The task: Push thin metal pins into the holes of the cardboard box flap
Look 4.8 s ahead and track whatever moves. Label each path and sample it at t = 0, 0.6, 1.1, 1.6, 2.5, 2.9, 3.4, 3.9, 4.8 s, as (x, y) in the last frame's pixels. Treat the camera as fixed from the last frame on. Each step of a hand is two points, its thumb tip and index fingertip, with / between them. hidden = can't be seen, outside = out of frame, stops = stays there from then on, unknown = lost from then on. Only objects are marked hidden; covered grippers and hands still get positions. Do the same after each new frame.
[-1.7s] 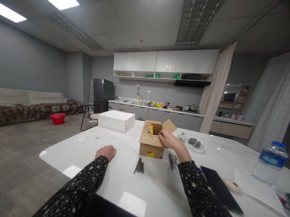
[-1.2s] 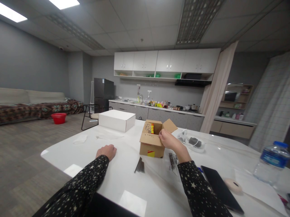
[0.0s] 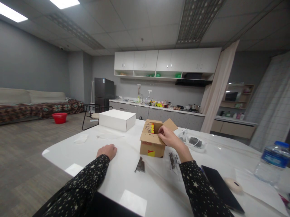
thin metal pin: (159, 135) (159, 132) (160, 130) (160, 130) (159, 133) (160, 134) (161, 131) (159, 126) (149, 167)
right hand: (160, 134)/(159, 133) (161, 130)/(159, 129) (162, 127)/(159, 127) (162, 127)/(160, 127) (160, 129)/(158, 132) (160, 129)/(159, 133) (161, 126)/(160, 130) (158, 126)/(157, 129) (153, 170)/(148, 172)

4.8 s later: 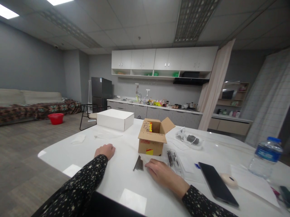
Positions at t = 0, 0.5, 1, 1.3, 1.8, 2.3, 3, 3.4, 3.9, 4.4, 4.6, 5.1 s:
right hand: (150, 168)/(145, 170) (148, 171)/(143, 172) (149, 172)/(142, 173) (149, 173)/(143, 171) (149, 174)/(146, 174) (147, 172)/(144, 174) (146, 171)/(144, 172) (146, 170)/(144, 172) (152, 157)/(151, 158) (156, 153)/(155, 148) stops

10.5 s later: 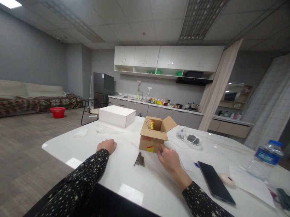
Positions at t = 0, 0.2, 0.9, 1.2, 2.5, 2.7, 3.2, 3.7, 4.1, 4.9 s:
thin metal pin: hidden hidden hidden hidden hidden (161, 131) (161, 129) (161, 129) (162, 126) (148, 149)
right hand: (159, 149)/(159, 144) (159, 149)/(160, 143) (176, 136)/(175, 142) (171, 130)/(170, 132) (161, 129)/(161, 131) (161, 128)/(161, 131) (162, 125)/(162, 127) (162, 124)/(162, 126) (162, 123)/(162, 125) (150, 151)/(148, 153)

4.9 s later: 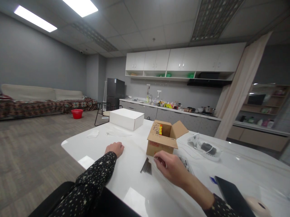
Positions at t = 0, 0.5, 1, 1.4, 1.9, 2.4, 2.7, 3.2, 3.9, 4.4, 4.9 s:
thin metal pin: (155, 158) (156, 168) (155, 167) (154, 168) (153, 168) (152, 170) stops
right hand: (157, 160)/(156, 162) (160, 172)/(158, 174) (158, 175)/(155, 177) (158, 175)/(154, 178) (156, 176)/(153, 178) (157, 177)/(153, 177) (157, 176)/(153, 176) (161, 157)/(159, 159) (173, 133)/(171, 135) (175, 138)/(172, 138) (174, 139)/(171, 140)

